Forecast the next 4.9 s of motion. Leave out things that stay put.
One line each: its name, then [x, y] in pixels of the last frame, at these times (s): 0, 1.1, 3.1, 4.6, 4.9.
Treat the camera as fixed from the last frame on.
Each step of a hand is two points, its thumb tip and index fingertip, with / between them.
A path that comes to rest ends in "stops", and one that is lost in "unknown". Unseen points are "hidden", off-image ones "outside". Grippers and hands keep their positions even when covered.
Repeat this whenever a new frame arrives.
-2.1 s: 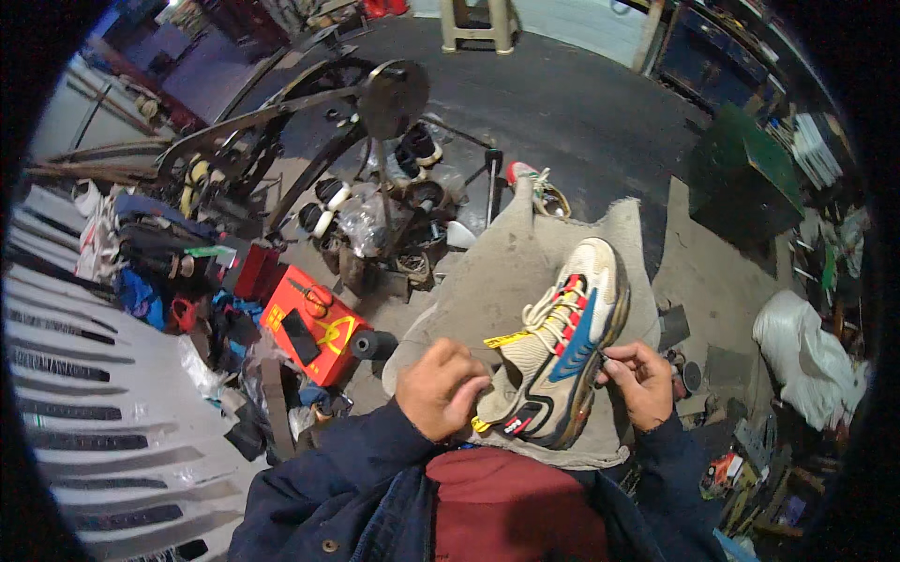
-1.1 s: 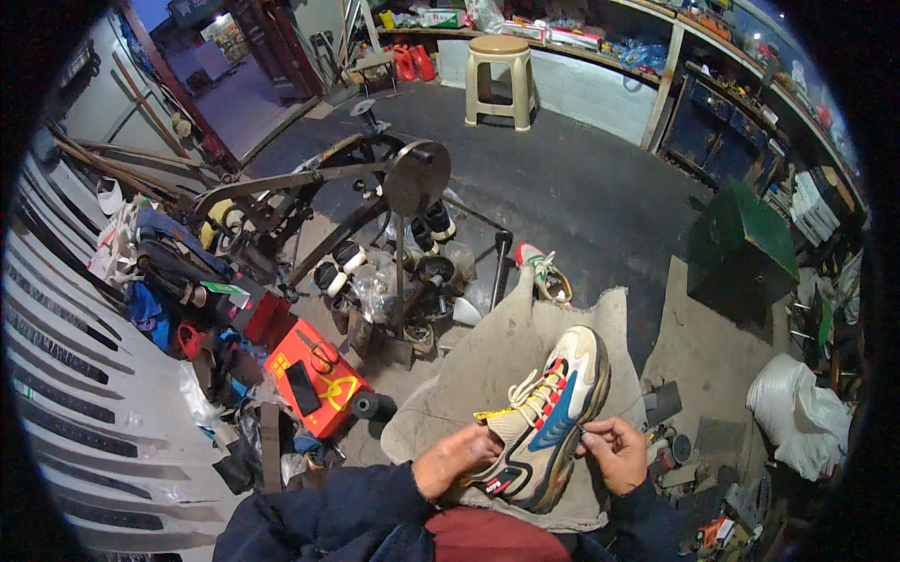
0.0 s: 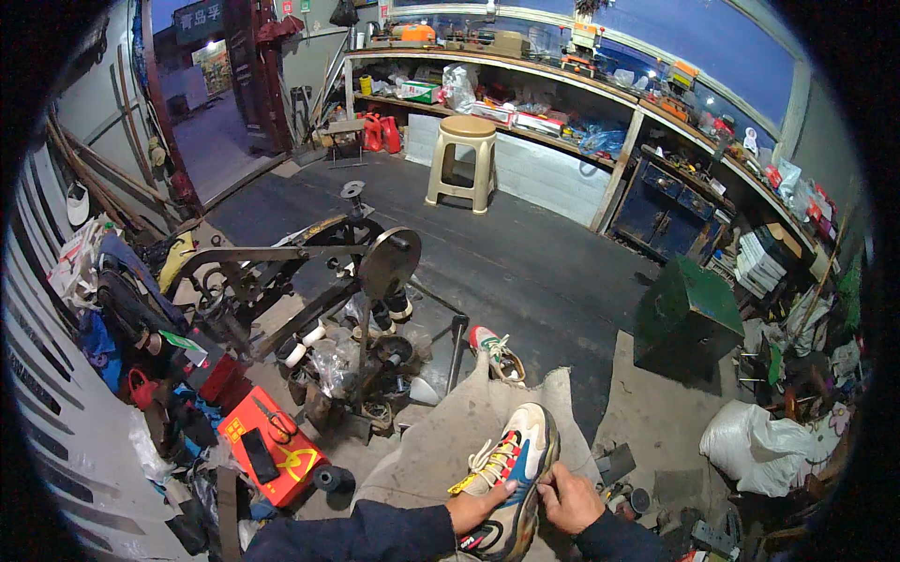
metal stitching awl: [546, 479] [562, 507] [545, 486] [578, 474] [536, 496]
thin dark sewing thread: hidden [548, 503] [580, 466] [366, 520] [416, 510]
left hand: [516, 485]/[519, 476] [496, 486]/[504, 471] [509, 488]/[519, 481] [338, 497]/[337, 501] [330, 458]/[353, 480]
right hand: [536, 493]/[552, 484] [577, 517]/[569, 470] [544, 497]/[547, 488] [562, 473]/[557, 475] [500, 503]/[531, 504]

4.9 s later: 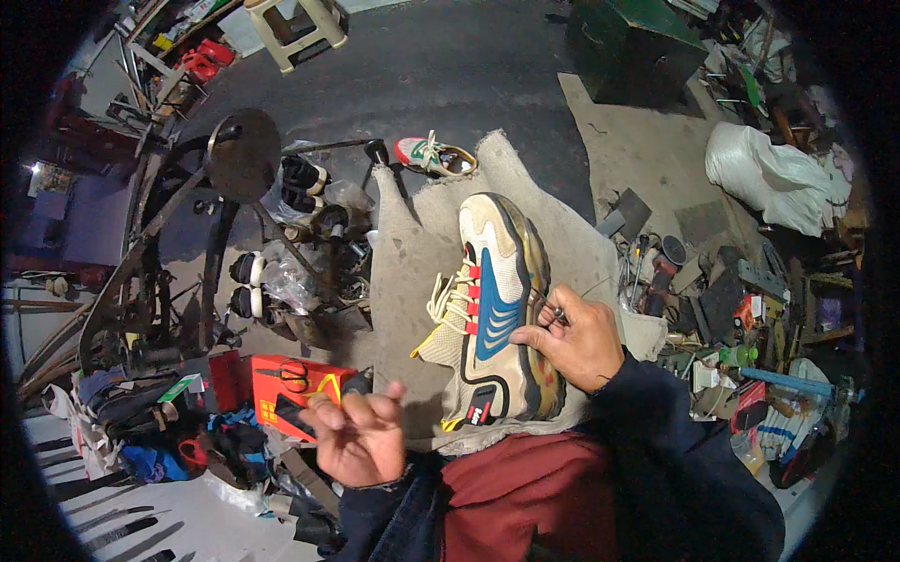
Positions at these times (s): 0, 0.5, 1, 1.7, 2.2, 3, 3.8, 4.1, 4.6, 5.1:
beige sneaker with blue side panel: [498, 309] [495, 318] [496, 315] [489, 317] [491, 310] [495, 294] [505, 304] [512, 309] [518, 304] [519, 283]
metal stitching awl: [555, 311] [557, 315] [557, 307] [545, 341] [540, 330] [540, 318] [566, 311] [565, 306] [569, 297] [568, 288]
thin dark sewing thread: [425, 407] [418, 450] [398, 434] hidden hidden hidden hidden [394, 366] hidden hidden
left hand: [303, 413]/[338, 422] [325, 480]/[351, 496] [296, 458]/[318, 470] [427, 420]/[421, 377] [513, 376]/[497, 323] [511, 362]/[504, 314] [458, 371]/[448, 367] [411, 392]/[430, 395] [449, 364]/[460, 352] [526, 311]/[532, 286]
right hand: [517, 340]/[555, 323] [516, 339]/[550, 327] [529, 325]/[554, 318] [562, 366]/[541, 330] [565, 357]/[541, 323] [541, 325]/[539, 317] [555, 317]/[553, 306] [553, 317]/[553, 306] [560, 307]/[560, 299] [561, 300]/[563, 291]

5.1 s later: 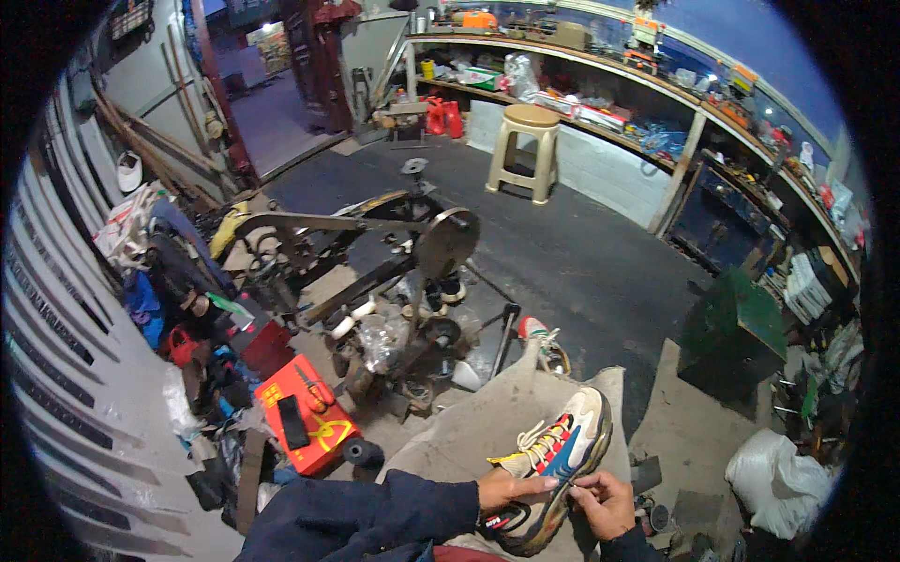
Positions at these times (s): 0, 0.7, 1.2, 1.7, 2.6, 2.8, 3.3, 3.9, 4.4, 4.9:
beige sneaker with blue side panel: [560, 464] [557, 458] [551, 457] [549, 453] [543, 450] [542, 448] [562, 442] [559, 443] [553, 448] [547, 447]
metal stitching awl: [582, 488] [578, 472] [585, 483] [600, 509] [578, 479] [578, 479] [570, 488] [656, 494] [599, 485] [545, 496]
thin dark sewing thread: hidden hidden hidden [584, 498] [473, 468] [499, 473] [563, 479] [608, 472] [585, 468] [587, 471]
left hand: [552, 482]/[561, 473] [551, 469]/[549, 449] [538, 473]/[541, 462] [535, 459]/[541, 447] [420, 408]/[425, 438] [385, 363]/[387, 391] [547, 484]/[562, 476] [553, 452]/[554, 448] [504, 455]/[519, 451] [409, 465]/[392, 466]
right hand: [573, 492]/[577, 488] [571, 480]/[583, 475] [551, 488]/[590, 489] [600, 519]/[607, 477] [537, 496]/[573, 485] [536, 495]/[575, 482] [557, 495]/[569, 485] [644, 499]/[643, 496] [597, 486]/[606, 475] [539, 490]/[551, 494]

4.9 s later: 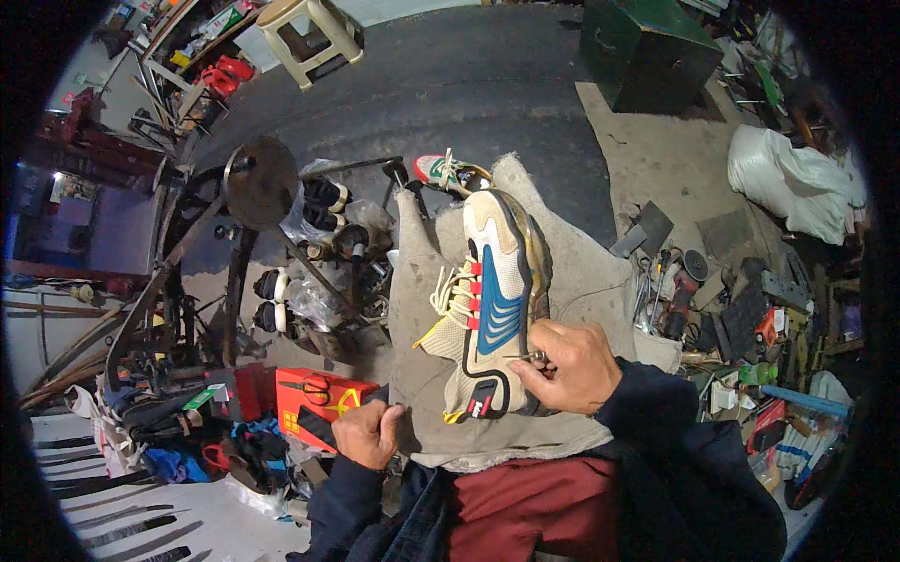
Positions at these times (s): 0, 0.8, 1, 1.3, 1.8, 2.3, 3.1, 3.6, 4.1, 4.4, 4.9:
metal stitching awl: [537, 361] [540, 363] [534, 370] [530, 368] [621, 266] [539, 342] [540, 343] [556, 335] [565, 333] [573, 338] [555, 337]
thin dark sewing thread: [565, 303] [576, 305] [580, 304] [578, 304] [588, 308] [597, 311] hidden hidden hidden hidden hidden
left hand: [398, 409]/[386, 420] [304, 424]/[322, 429] [338, 448]/[364, 464] [339, 462]/[364, 476] [287, 435]/[295, 435] [430, 398]/[436, 368] [510, 373]/[496, 327] [509, 376]/[505, 331] [491, 375]/[493, 336] [452, 386]/[454, 370] [400, 414]/[399, 411]
right hand: [525, 360]/[542, 355] [511, 360]/[548, 366] [510, 364]/[534, 366] [509, 366]/[530, 362] [606, 287]/[613, 264] [567, 375]/[542, 337] [572, 376]/[542, 339] [565, 362]/[537, 335] [554, 343]/[546, 332] [559, 346]/[555, 335] [543, 343]/[542, 329]

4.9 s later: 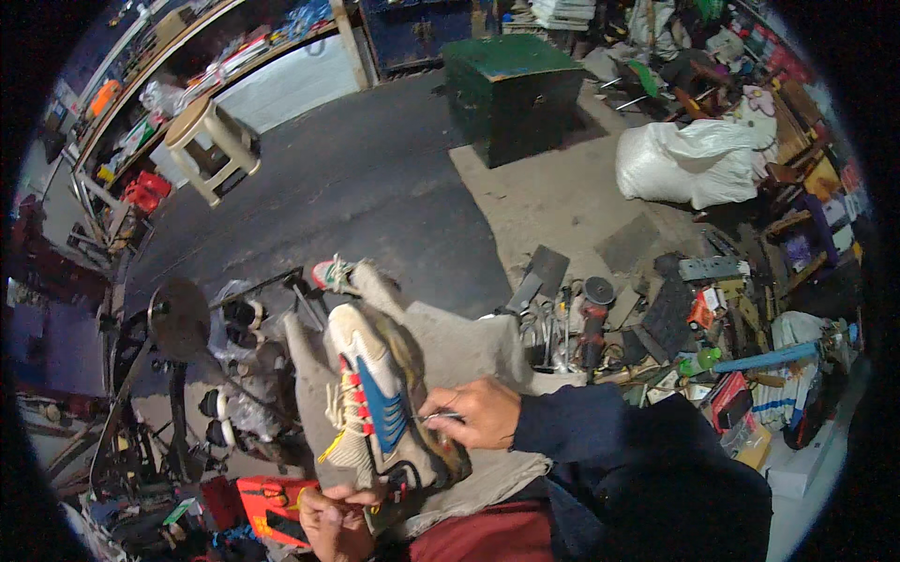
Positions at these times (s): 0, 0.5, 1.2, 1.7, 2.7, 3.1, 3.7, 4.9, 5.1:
metal stitching awl: [442, 416] [432, 415] [421, 410] [415, 414] [532, 356] [566, 336] [516, 418] [440, 418] [468, 415]
thin dark sewing thread: hidden hidden hidden hidden hidden [474, 396] [463, 367] [480, 362] [478, 364]
left hand: [324, 503]/[324, 501] [372, 481]/[359, 452] [391, 442]/[397, 433] [372, 440]/[368, 413] [378, 417]/[377, 397] [379, 422]/[382, 407] [374, 425]/[370, 399] stops
right hand: [431, 423]/[428, 412] [425, 426]/[424, 410] [421, 422]/[419, 402] [405, 440]/[422, 403] [495, 397]/[472, 401] [575, 342]/[572, 342] [520, 428]/[505, 407] [449, 423]/[432, 405] [455, 389]/[440, 408]

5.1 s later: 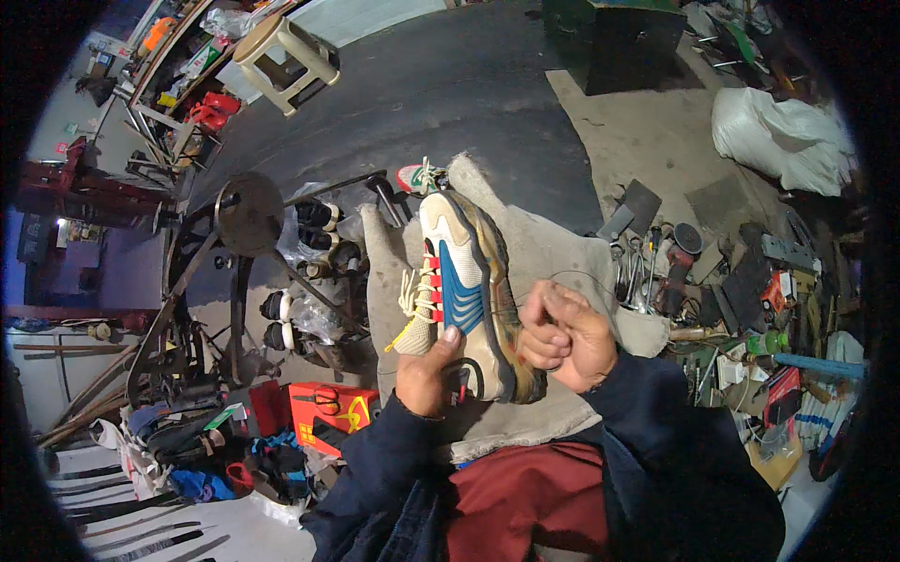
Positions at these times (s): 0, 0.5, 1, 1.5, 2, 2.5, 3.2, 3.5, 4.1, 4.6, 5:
metal stitching awl: [557, 328] [627, 330] [537, 311] [547, 324] [581, 305] [544, 307] [520, 310] [532, 311] [551, 312] [521, 367] [523, 375]
thin dark sewing thread: [574, 274] [565, 318] [564, 275] [559, 274] [543, 291] [573, 275] [574, 277] [534, 296] [580, 276] [564, 288] [601, 285]
left hand: [452, 328]/[453, 307] [461, 323]/[467, 309] [329, 369]/[353, 390] [415, 358]/[417, 356] [475, 332]/[472, 314] [484, 346]/[492, 326] [471, 319]/[471, 315] [470, 313]/[469, 309] [399, 337]/[407, 321] [292, 384]/[299, 373] [261, 402]/[268, 400]
right hand: [551, 294]/[531, 314] [591, 350]/[610, 350] [504, 362]/[530, 317] [517, 362]/[538, 312] [556, 329]/[562, 315] [522, 325]/[531, 338] [534, 319]/[537, 312] [615, 276]/[609, 282] [546, 324]/[547, 302] [506, 368]/[520, 361] [499, 371]/[525, 370]

